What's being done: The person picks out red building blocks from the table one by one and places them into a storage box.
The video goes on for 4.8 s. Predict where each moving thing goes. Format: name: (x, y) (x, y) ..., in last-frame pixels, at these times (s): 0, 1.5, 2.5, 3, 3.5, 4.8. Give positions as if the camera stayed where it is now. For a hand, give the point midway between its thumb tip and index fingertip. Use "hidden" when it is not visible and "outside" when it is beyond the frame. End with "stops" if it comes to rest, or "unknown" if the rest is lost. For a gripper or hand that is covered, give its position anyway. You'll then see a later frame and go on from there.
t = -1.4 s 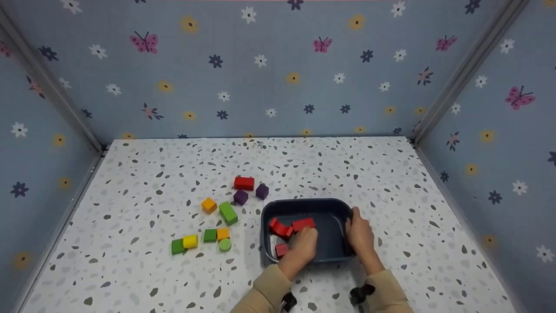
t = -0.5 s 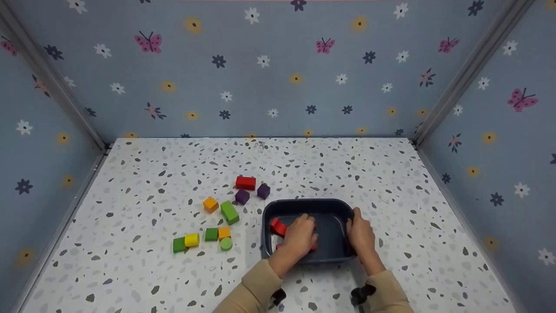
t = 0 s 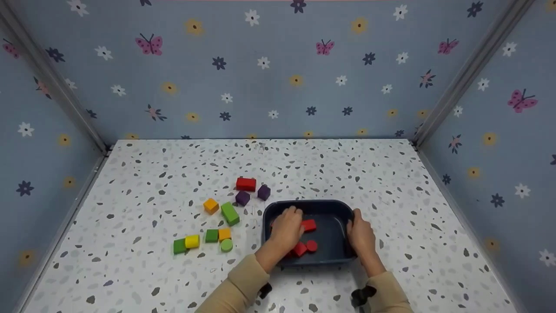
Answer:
left hand: (295, 217) (255, 185) (244, 184) stops

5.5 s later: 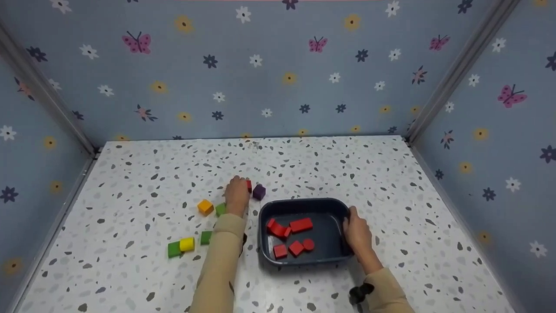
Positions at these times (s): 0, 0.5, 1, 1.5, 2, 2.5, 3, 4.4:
red rectangular block: (246, 185) (246, 185) (247, 185) (249, 183) (253, 184) (256, 187) (260, 187) (288, 207)
left hand: (239, 183) (235, 183) (236, 182) (240, 182) (244, 180) (248, 184) (252, 185) (281, 204)

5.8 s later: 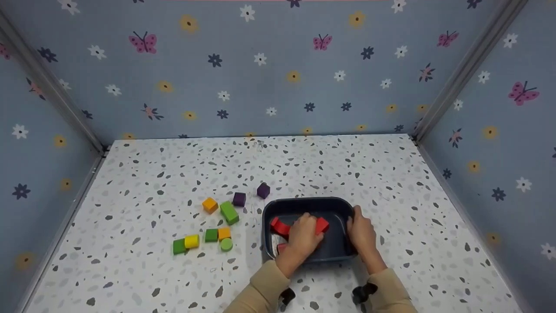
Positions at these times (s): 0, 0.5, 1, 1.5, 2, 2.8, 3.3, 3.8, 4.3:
red rectangular block: (320, 226) (325, 229) (328, 231) (332, 232) (333, 233) (334, 236) stops
left hand: (311, 227) (317, 231) (321, 233) (326, 233) (325, 234) (326, 233) (325, 230) (325, 220) (293, 201)

